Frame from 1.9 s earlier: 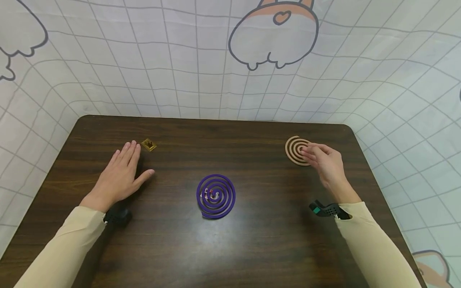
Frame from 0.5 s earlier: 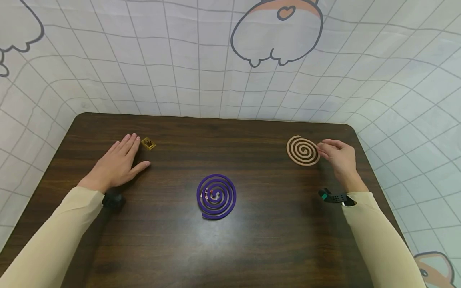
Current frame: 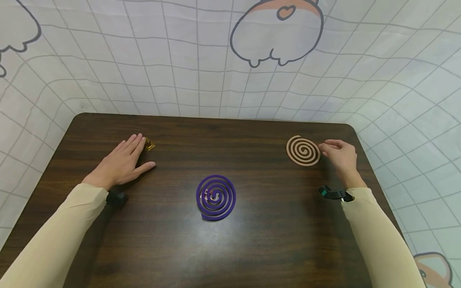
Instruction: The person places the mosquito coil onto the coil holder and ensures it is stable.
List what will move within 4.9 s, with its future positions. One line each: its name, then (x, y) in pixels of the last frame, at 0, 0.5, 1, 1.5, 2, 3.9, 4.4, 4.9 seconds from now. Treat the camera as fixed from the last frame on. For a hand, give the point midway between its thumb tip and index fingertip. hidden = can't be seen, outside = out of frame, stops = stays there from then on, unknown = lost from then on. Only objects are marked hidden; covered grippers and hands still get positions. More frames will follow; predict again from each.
right hand: (317, 143) (314, 144) (311, 146) (307, 148) (306, 149) (304, 141) stops

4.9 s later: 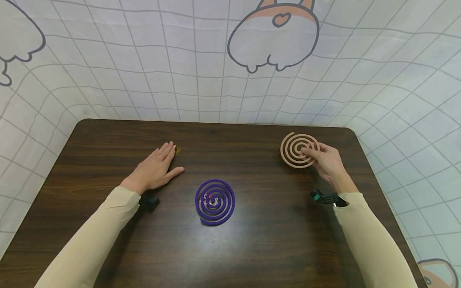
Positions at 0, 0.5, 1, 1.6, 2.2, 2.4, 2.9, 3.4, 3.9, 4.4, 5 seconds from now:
tan mosquito coil: (300, 150) (299, 150) (296, 150) (287, 149) (279, 149) (276, 149) (267, 148) (256, 148) (242, 147) (234, 147) (226, 148)
small gold metal coil holder: hidden hidden (180, 150) (185, 149) (193, 148) (195, 148) (198, 148) (200, 148) (203, 148) (206, 149) hidden
right hand: (299, 146) (299, 147) (296, 146) (288, 145) (280, 145) (277, 145) (269, 143) (258, 143) (245, 142) (237, 142) (229, 142)

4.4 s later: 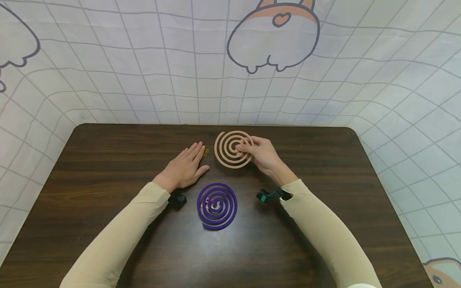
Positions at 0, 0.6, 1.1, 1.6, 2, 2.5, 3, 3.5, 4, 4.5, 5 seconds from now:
tan mosquito coil: (234, 150) (226, 150) (223, 149) (220, 148) (218, 148) (216, 148) (215, 149) stops
left hand: (207, 156) (212, 157) (215, 157) stops
right hand: (237, 144) (229, 144) (226, 143) (223, 143) (221, 143) (219, 143) (219, 144) stops

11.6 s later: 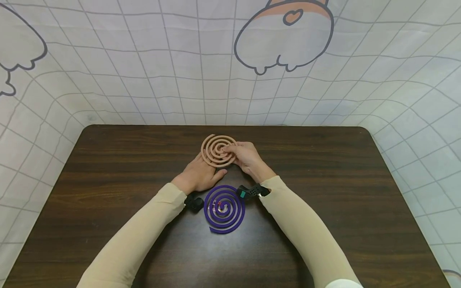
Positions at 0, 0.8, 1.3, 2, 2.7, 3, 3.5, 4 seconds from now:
right hand: (222, 147) (222, 146) (223, 147) (223, 147) (224, 146) (224, 146) (231, 146) (247, 146)

